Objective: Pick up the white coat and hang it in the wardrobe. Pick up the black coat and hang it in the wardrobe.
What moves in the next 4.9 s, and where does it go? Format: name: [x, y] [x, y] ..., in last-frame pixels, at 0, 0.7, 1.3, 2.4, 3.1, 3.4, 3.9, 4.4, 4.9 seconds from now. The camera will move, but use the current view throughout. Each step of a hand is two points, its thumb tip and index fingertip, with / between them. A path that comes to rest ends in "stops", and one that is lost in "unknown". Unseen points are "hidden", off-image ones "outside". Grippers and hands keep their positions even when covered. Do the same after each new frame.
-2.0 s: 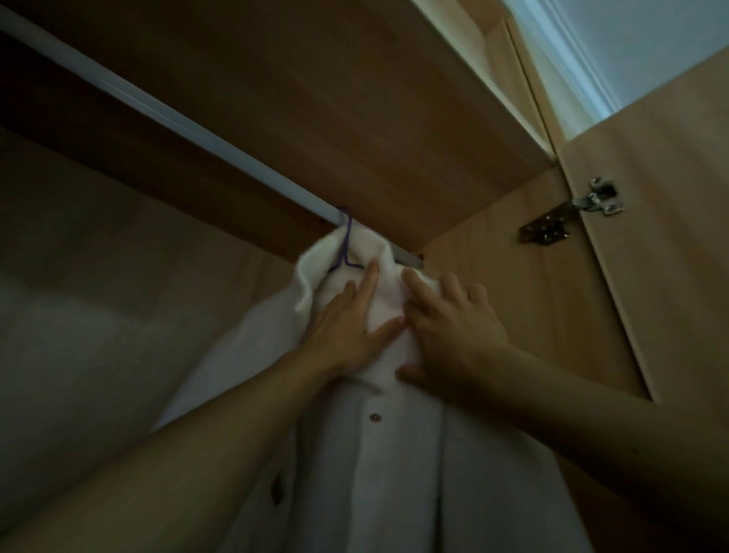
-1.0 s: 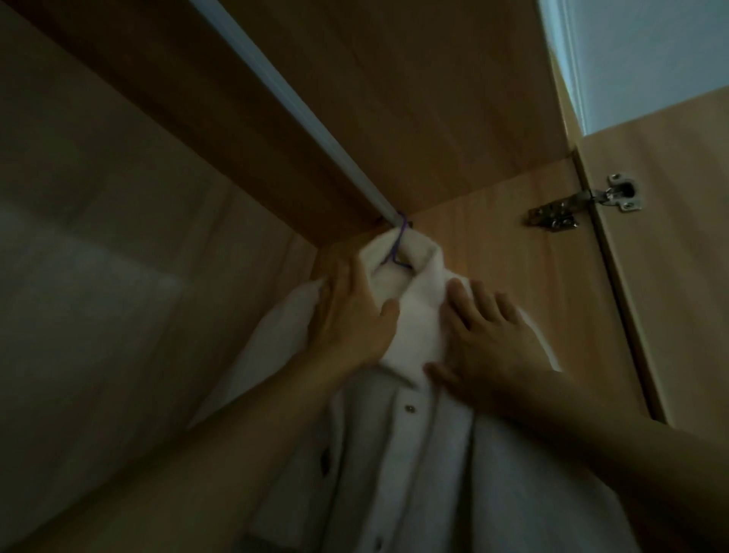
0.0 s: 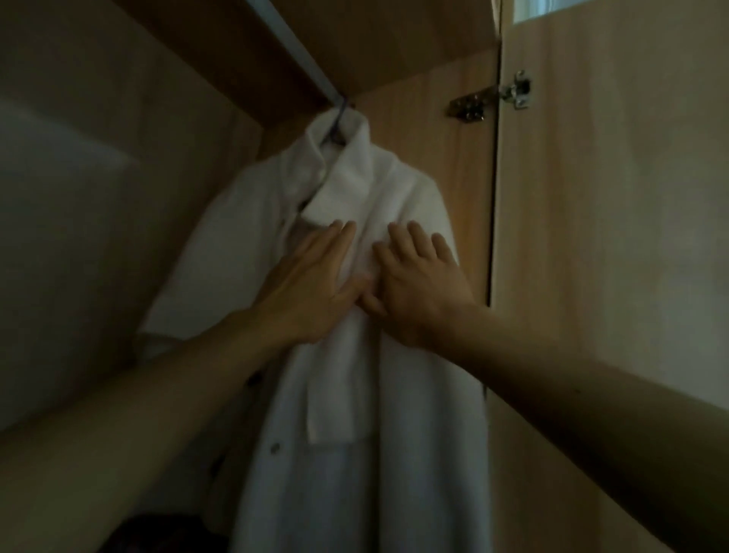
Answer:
white coat on hanger: [336, 365] [465, 393] hidden hidden hidden hidden hidden hidden hidden
left hand: [368, 273]/[349, 224] outside unknown
right hand: [354, 279]/[375, 238] outside unknown

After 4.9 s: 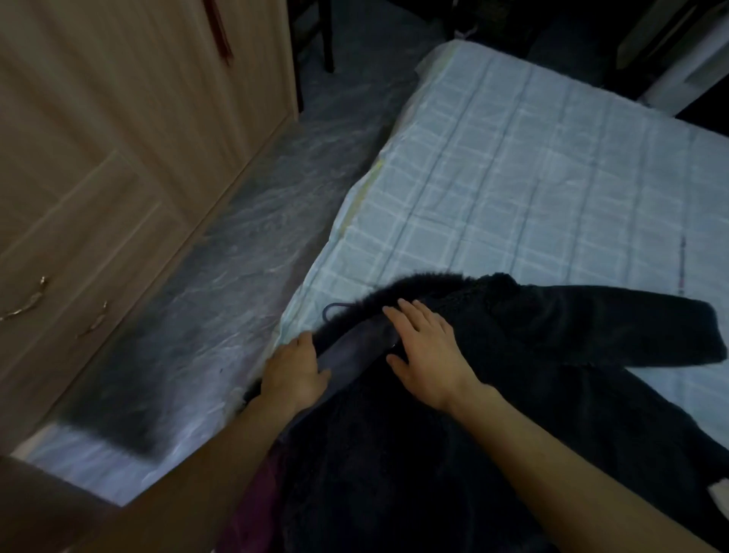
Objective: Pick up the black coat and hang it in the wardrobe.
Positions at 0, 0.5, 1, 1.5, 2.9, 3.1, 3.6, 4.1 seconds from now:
black fur-collared coat on hanger: [444, 456] [439, 434] [457, 466] [482, 484] [488, 466] [486, 474] [465, 458] [490, 470]
left hand: [329, 365]/[311, 341] [337, 390]/[346, 379] [361, 397]/[353, 368] [385, 438]/[377, 404] [384, 478]/[357, 417] [359, 490]/[359, 434] [323, 511]/[347, 433] outside/[380, 537]
right hand: [388, 353]/[387, 302] [377, 347]/[347, 315] [418, 391]/[408, 373] [418, 433]/[429, 406] [476, 386]/[443, 345] [486, 379]/[448, 349] [506, 353]/[481, 323] outside

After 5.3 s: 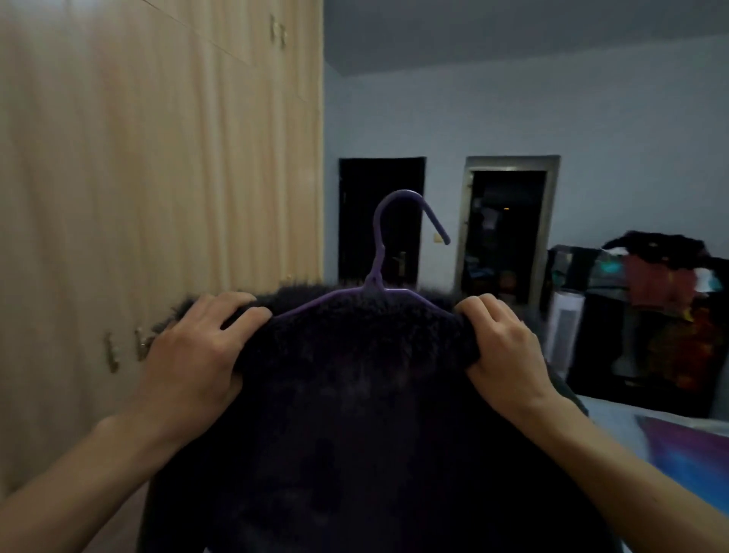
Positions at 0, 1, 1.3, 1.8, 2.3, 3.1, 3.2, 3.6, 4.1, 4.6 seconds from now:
black fur-collared coat on hanger: [364, 433] hidden hidden hidden hidden outside outside outside outside outside
right hand: [463, 345]/[458, 319] outside outside outside outside outside outside outside outside outside

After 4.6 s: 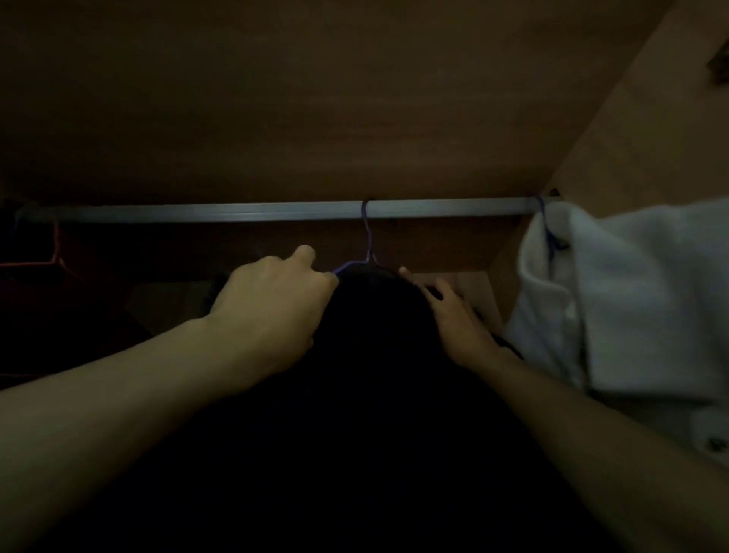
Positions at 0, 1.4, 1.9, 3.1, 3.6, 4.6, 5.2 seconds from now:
black fur-collared coat on hanger: [364, 428] outside hidden outside [425, 523] [421, 494] [474, 500]
left hand: [319, 330]/[342, 283] [294, 372]/[245, 290] [181, 297]/[283, 248] [353, 379]/[341, 322] [376, 368]/[341, 337] [353, 375]/[362, 355] [412, 335]/[415, 305]
right hand: [418, 314]/[400, 266] [320, 350]/[329, 281] [189, 379]/[237, 249] [367, 368]/[354, 285] [475, 375]/[430, 293] [487, 366]/[468, 292] [520, 328]/[444, 250]

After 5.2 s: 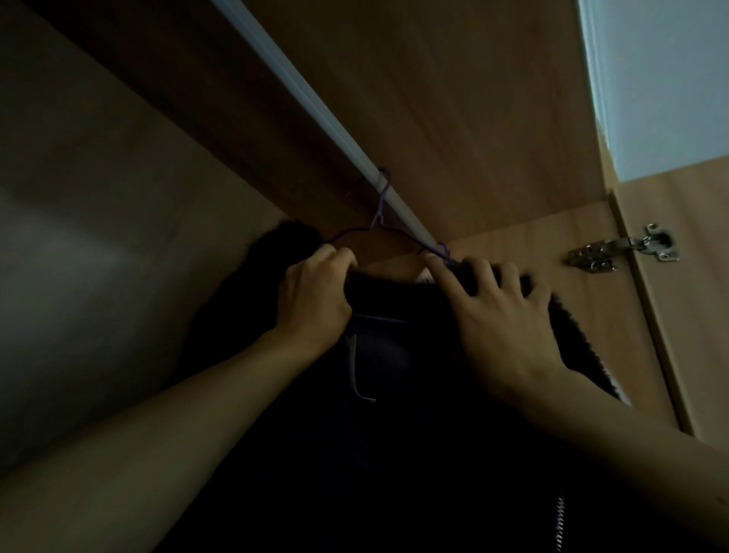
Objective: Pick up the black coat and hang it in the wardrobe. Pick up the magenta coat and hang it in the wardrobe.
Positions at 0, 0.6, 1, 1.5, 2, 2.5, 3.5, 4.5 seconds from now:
black fur-collared coat on hanger: [393, 428] [362, 444] [404, 445] [464, 475] [455, 500] outside hidden hidden
left hand: [334, 285]/[355, 264] [315, 325]/[283, 280] [358, 334]/[324, 299] [411, 366]/[378, 335] [386, 362]/[346, 320] [389, 411]/[346, 334] unknown
right hand: [437, 327]/[435, 245] [422, 352]/[427, 293] [473, 343]/[453, 287] [495, 363]/[488, 310] [471, 370]/[474, 307] [468, 416]/[474, 333] unknown

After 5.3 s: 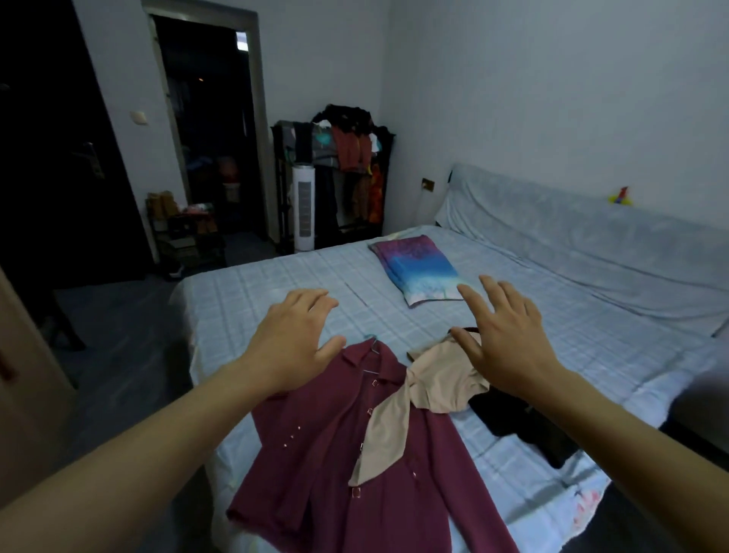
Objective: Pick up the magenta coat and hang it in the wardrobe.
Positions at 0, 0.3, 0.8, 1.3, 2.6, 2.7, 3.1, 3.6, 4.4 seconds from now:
magenta coat on hanger: [359, 462] [359, 462] [359, 462] [359, 462] [335, 456] [332, 465] [341, 422] [355, 362] [365, 308]
left hand: [346, 337]/[336, 298] [345, 313]/[341, 290] [330, 302]/[324, 294] [345, 331]/[343, 322] [348, 372]/[355, 367] [349, 369]/[353, 367] [353, 326]/[353, 327] [348, 272]/[350, 268] [338, 197]/[340, 185]
right hand: [453, 328]/[466, 289] [417, 312]/[432, 285] [400, 307]/[407, 283] [392, 331]/[392, 315] [388, 376]/[383, 369] [388, 373]/[383, 367] [389, 340]/[389, 333] [398, 287]/[399, 277] [446, 230]/[441, 215]

